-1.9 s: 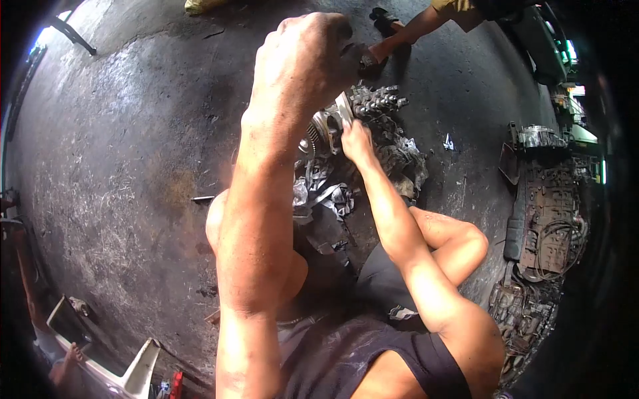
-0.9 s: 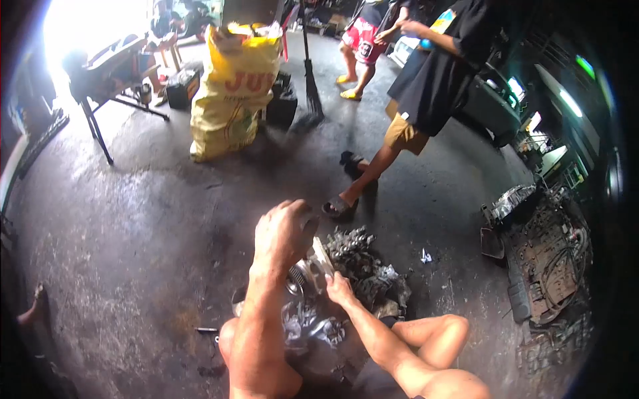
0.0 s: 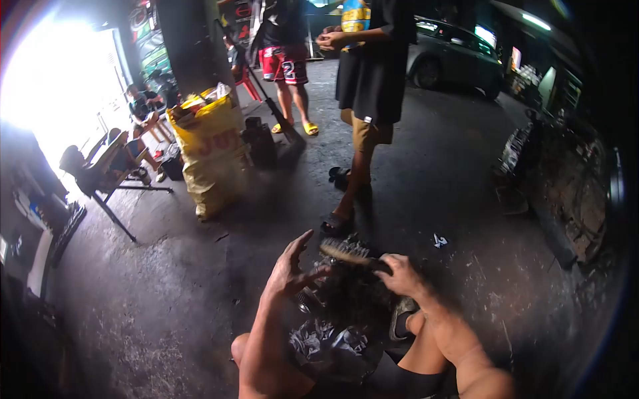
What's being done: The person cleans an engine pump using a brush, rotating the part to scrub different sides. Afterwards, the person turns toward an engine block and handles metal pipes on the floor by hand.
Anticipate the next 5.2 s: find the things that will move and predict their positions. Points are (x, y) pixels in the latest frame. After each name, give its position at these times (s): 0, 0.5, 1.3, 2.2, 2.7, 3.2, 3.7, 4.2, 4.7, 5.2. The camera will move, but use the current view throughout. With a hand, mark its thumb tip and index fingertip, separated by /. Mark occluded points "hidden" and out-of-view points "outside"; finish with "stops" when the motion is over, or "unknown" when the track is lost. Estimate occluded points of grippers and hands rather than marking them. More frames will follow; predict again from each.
wooden wire brush: (357, 259) (370, 281) (361, 286) (360, 287) (358, 285) (360, 282) (339, 252) (349, 243) (334, 242) (335, 238)
left hand: (330, 269)/(311, 234) (345, 297)/(347, 283) (338, 287)/(342, 274) (334, 288)/(337, 275) (339, 283)/(341, 273) (335, 280)/(343, 268) (308, 269)/(305, 239) (222, 251)/(220, 241) (221, 232)/(222, 226) (219, 223)/(221, 217)
right hand: (377, 272)/(380, 259) (386, 286)/(383, 274) (385, 289)/(380, 278) (382, 292)/(378, 280) (379, 287)/(376, 274) (380, 289)/(379, 277) (358, 263)/(366, 254) (358, 259)/(360, 260) (336, 246)/(339, 242) (340, 242)/(343, 237)

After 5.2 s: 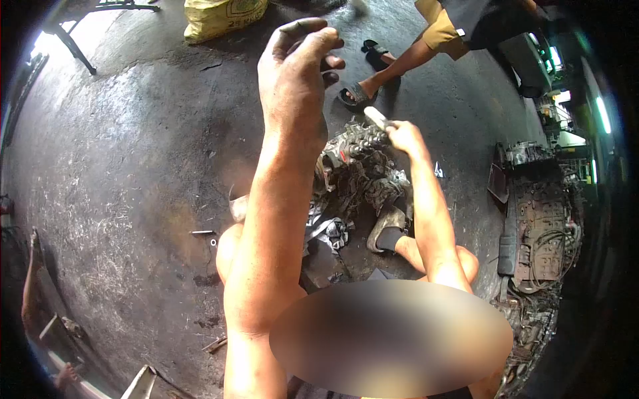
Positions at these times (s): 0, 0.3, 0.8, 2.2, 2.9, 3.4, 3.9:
wooden wire brush: (380, 121) (365, 128) (379, 109) (371, 121) (352, 135) (353, 144) (350, 141)
left hand: (331, 32)/(325, 24) (311, 36)/(308, 25) (299, 37)/(299, 26) (345, 29)/(339, 24) (322, 20)/(317, 15) (298, 15)/(295, 10) (281, 20)/(282, 13)
right hand: (387, 129)/(389, 124) (371, 132)/(371, 127) (389, 113)/(387, 109) (382, 128)/(379, 120) (352, 142)/(353, 136) (367, 150)/(367, 139) (361, 153)/(361, 142)

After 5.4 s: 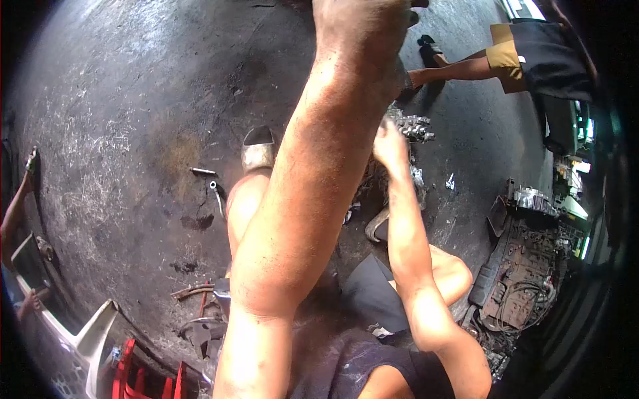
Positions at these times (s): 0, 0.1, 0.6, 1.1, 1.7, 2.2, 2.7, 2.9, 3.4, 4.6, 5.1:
wooden wire brush: hidden (390, 116) (386, 110) (382, 104) (378, 106) (375, 108) (381, 122) (350, 150) hidden (374, 154) hidden
left hand: outside outside outside outside outside outside (355, 52)/(364, 46) (349, 81)/(358, 72) (313, 130)/(318, 121) (292, 199)/(294, 190) (313, 189)/(313, 180)
right hand: (379, 129)/(383, 124) (389, 131)/(395, 118) (361, 133)/(365, 120) (382, 112)/(386, 104) (362, 131)/(365, 118) (370, 120)/(375, 112) (381, 150)/(391, 132) (348, 178)/(353, 159) (350, 157)/(350, 138) (372, 162)/(376, 144) (356, 106)/(356, 104)

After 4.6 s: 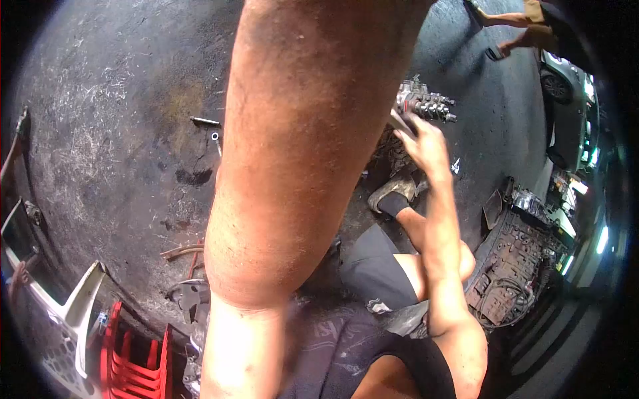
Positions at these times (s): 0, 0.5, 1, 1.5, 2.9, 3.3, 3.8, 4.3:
wooden wire brush: (401, 124) hidden hidden hidden (389, 145) (394, 154) (380, 140) (413, 182)
left hand: (314, 159)/(316, 149) (339, 150)/(340, 141) (323, 141)/(323, 131) (326, 126)/(325, 115) (354, 128)/(354, 116) (360, 111)/(358, 99) unknown
right hand: (399, 131)/(405, 115) (388, 71)/(388, 69) (387, 70)/(388, 62) (376, 82)/(380, 84) (384, 152)/(375, 153) (387, 165)/(380, 165) (378, 150)/(365, 153) (421, 209)/(422, 214)

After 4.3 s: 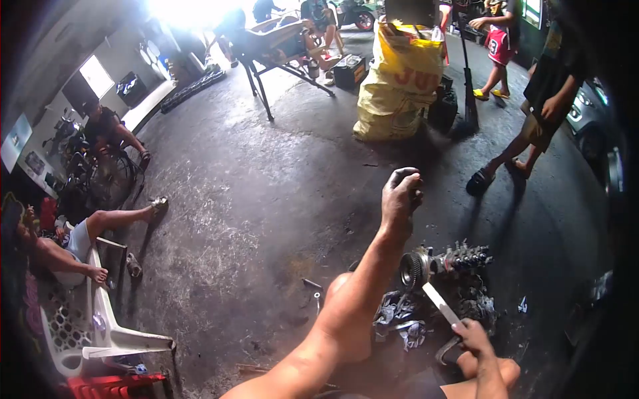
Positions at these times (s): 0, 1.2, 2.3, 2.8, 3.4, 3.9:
wooden wire brush: (444, 308) (450, 331) (450, 335) (449, 335) (509, 269) (492, 273)
left hand: (416, 175)/(416, 171) (467, 201)/(466, 197) (464, 202)/(464, 197) (477, 208)/(475, 204) (490, 221)/(510, 239) (478, 226)/(508, 248)
right hand: (453, 326)/(456, 331) (455, 347)/(468, 340) (453, 349)/(462, 341) (455, 348)/(463, 341) (508, 305)/(512, 301) (489, 310)/(502, 298)

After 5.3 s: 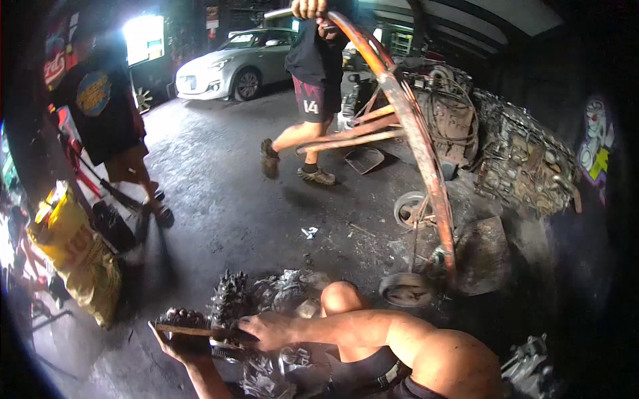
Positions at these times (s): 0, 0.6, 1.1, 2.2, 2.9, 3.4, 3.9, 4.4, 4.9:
wooden wire brush: (203, 333) (278, 249) (321, 229) (292, 255) (201, 308) (210, 303) (208, 304) (202, 307) (202, 309)
left hand: (150, 324)/(171, 312) (210, 289)/(231, 278) (231, 285)/(239, 280) (202, 306)/(206, 304) (201, 309)/(200, 304) (202, 308)/(202, 302) (200, 311)/(201, 310) (192, 314)/(195, 317) (190, 315)/(194, 317)
right hand: (244, 345)/(239, 330) (303, 267)/(309, 262) (326, 252)/(333, 249) (290, 279)/(292, 278) (224, 320)/(220, 300) (231, 316)/(230, 299) (231, 317)/(224, 300) stops

